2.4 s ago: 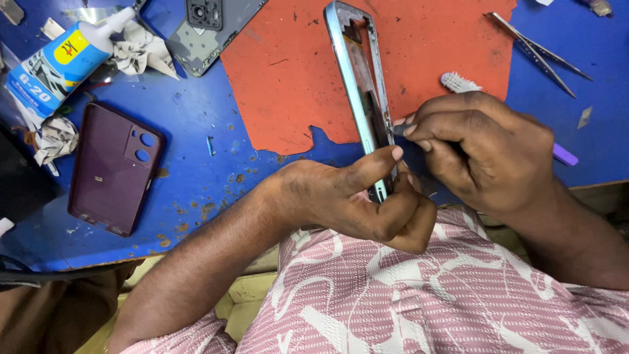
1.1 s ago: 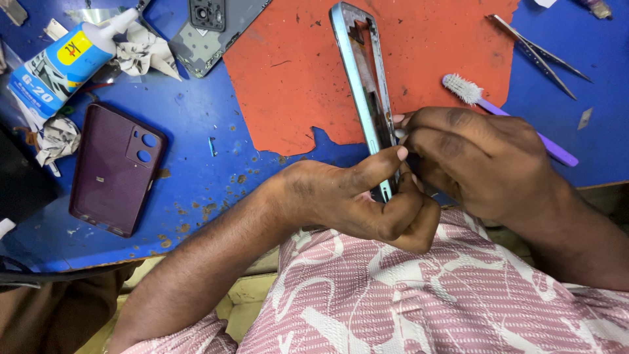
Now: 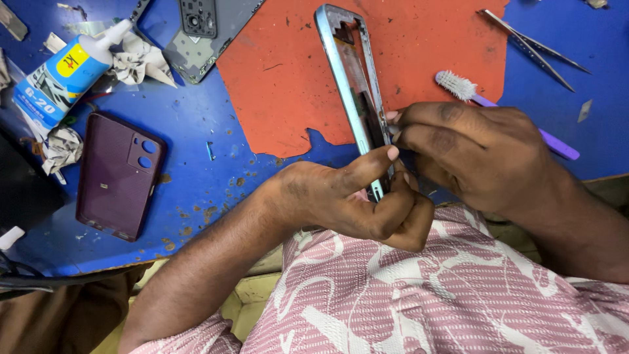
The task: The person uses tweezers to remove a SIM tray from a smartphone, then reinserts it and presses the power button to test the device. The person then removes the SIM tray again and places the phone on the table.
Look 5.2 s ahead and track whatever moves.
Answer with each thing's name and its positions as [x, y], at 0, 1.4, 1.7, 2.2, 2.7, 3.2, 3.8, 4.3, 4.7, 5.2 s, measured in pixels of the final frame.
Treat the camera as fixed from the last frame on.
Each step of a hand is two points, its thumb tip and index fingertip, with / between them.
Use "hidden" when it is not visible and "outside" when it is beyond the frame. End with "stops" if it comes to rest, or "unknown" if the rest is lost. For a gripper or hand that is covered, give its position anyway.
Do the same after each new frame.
right hand: [409, 151]/[407, 125] [414, 158]/[414, 130] [418, 150]/[416, 127] [413, 155]/[413, 127] [424, 146]/[419, 128] [414, 155]/[415, 128] [414, 152]/[413, 128] [420, 150]/[420, 128] [418, 153]/[417, 129] [417, 155]/[417, 130]

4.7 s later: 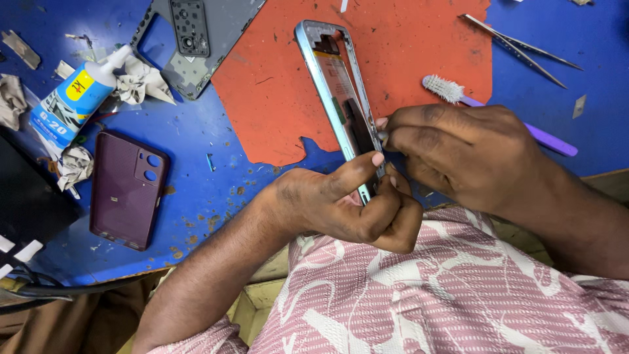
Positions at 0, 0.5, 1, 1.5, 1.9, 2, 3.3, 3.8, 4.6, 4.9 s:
light blue smartphone without back cover: [342, 109] [342, 109] [343, 109] [343, 110] [342, 111] [341, 110] [273, 149] [285, 152] [289, 149] [293, 132]
left hand: [375, 187]/[380, 196] [376, 187]/[379, 197] [377, 187]/[380, 196] [373, 183]/[378, 194] [378, 184]/[379, 197] [376, 183]/[378, 197] [256, 158]/[215, 161] [274, 155]/[237, 151] [282, 158]/[251, 150] [286, 139]/[259, 126]
right hand: [404, 157]/[399, 134] [403, 158]/[399, 134] [401, 158]/[397, 134] [405, 154]/[398, 132] [402, 149]/[398, 133] [405, 151]/[398, 134] [365, 151]/[340, 119] [321, 141]/[295, 135] [314, 147]/[289, 153] [315, 133]/[296, 135]

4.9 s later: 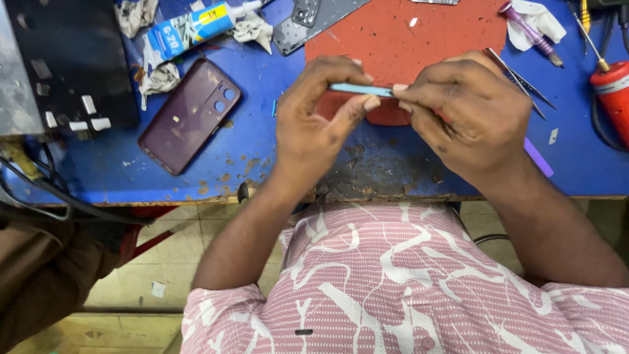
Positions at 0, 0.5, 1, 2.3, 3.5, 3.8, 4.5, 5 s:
light blue smartphone without back cover: [391, 92] [378, 84] [364, 85] [372, 85] [372, 89] [356, 89] [379, 88] [379, 90]
left hand: [376, 100]/[364, 80] [360, 88]/[351, 72] [353, 84]/[348, 72] [352, 83]/[343, 70] [361, 97]/[351, 74] [361, 98]/[338, 62] [352, 94]/[346, 80] [354, 98]/[355, 86]
right hand: [405, 101]/[405, 88] [392, 85]/[398, 80] [396, 82]/[380, 78] [438, 81]/[436, 65] [373, 82]/[382, 64] [353, 82]/[346, 65] [416, 86]/[404, 64] [404, 88]/[420, 66]

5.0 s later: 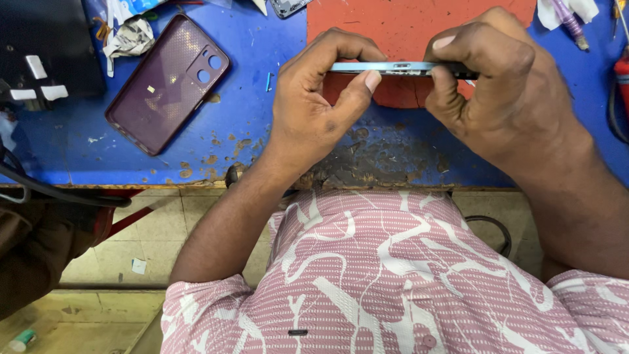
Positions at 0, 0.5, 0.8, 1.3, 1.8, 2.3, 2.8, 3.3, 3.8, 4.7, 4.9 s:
light blue smartphone without back cover: [403, 69] [408, 77] [409, 81] [413, 82] [415, 87] [400, 83] [395, 90] [399, 110] [404, 114] [402, 121] [405, 123]
metal tweezers: [554, 62] [554, 62] [554, 62] [554, 62] [554, 62] [554, 62] [554, 62] [554, 62] [574, 63] [543, 123] [538, 120]
left hand: [372, 77]/[374, 62] [380, 86]/[383, 71] [379, 94]/[382, 84] [383, 90]/[382, 90] [385, 100]/[390, 87] [421, 130]/[323, 27] [422, 128]/[360, 57] [413, 237]/[440, 168] [400, 248]/[408, 126] [398, 236]/[411, 171] [399, 235]/[407, 159]
right hand: [431, 68]/[463, 44] [426, 72]/[459, 56] [430, 82]/[464, 63] [441, 79]/[469, 65] [429, 103]/[462, 67] [429, 111]/[467, 101] [430, 126]/[473, 115] [538, 110]/[548, 92] [536, 112]/[536, 104] [481, 141]/[510, 122] [463, 149]/[485, 125]

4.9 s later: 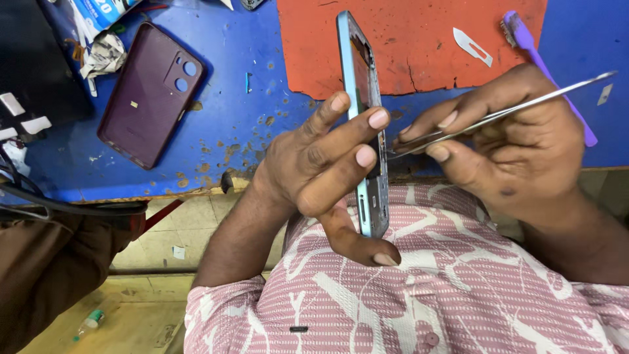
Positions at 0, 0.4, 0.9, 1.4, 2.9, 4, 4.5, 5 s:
metal tweezers: [506, 112] [507, 118] [515, 114] [510, 93] [525, 113] [559, 82] [531, 116] [511, 116]
left hand: [375, 239]/[355, 170] [382, 188]/[387, 243] [383, 208]/[389, 235] [386, 195]/[388, 247] [380, 247]/[366, 154] [369, 243]/[352, 137] [361, 248]/[352, 130] [365, 242]/[354, 133]
right hand: [442, 142]/[462, 114] [434, 146]/[450, 123] [430, 144]/[449, 122] [435, 143]/[449, 118] [437, 142]/[456, 120] [498, 76]/[521, 67] [468, 134]/[491, 112] [430, 140]/[452, 113]

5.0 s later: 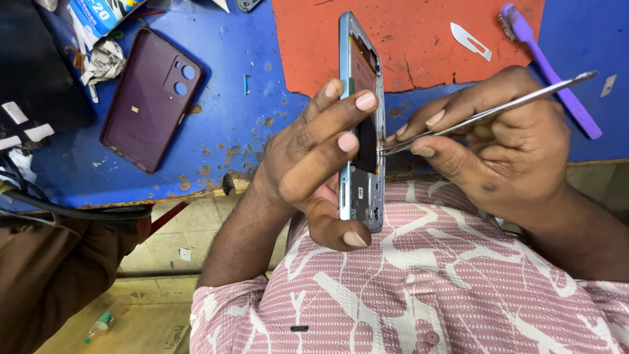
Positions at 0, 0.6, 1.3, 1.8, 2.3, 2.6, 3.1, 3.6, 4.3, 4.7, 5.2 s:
light blue smartphone without back cover: [362, 124] [365, 124] [365, 124] [363, 123] [303, 102] [323, 77] [350, 79] [347, 78] [347, 81] [344, 79] [343, 78]
metal tweezers: [491, 112] [491, 97] [486, 117] [514, 107] [580, 63] [598, 45] [441, 105] [436, 70] [466, 96] [484, 112] [445, 148]
left hand: [362, 241]/[346, 133] [368, 245]/[348, 138] [370, 241]/[351, 138] [360, 236]/[345, 131] [351, 130]/[163, 76] [352, 110]/[218, 29] [375, 106]/[263, 25] [371, 106]/[272, 32] stops
right hand: [424, 138]/[444, 110] [428, 130]/[450, 102] [417, 142]/[439, 118] [441, 128]/[462, 106] [505, 48]/[532, 48] [556, 50]/[531, 50] [409, 101]/[412, 66] [402, 100]/[414, 49] [509, 67]/[482, 76] [423, 110]/[448, 96] [394, 126]/[411, 122]

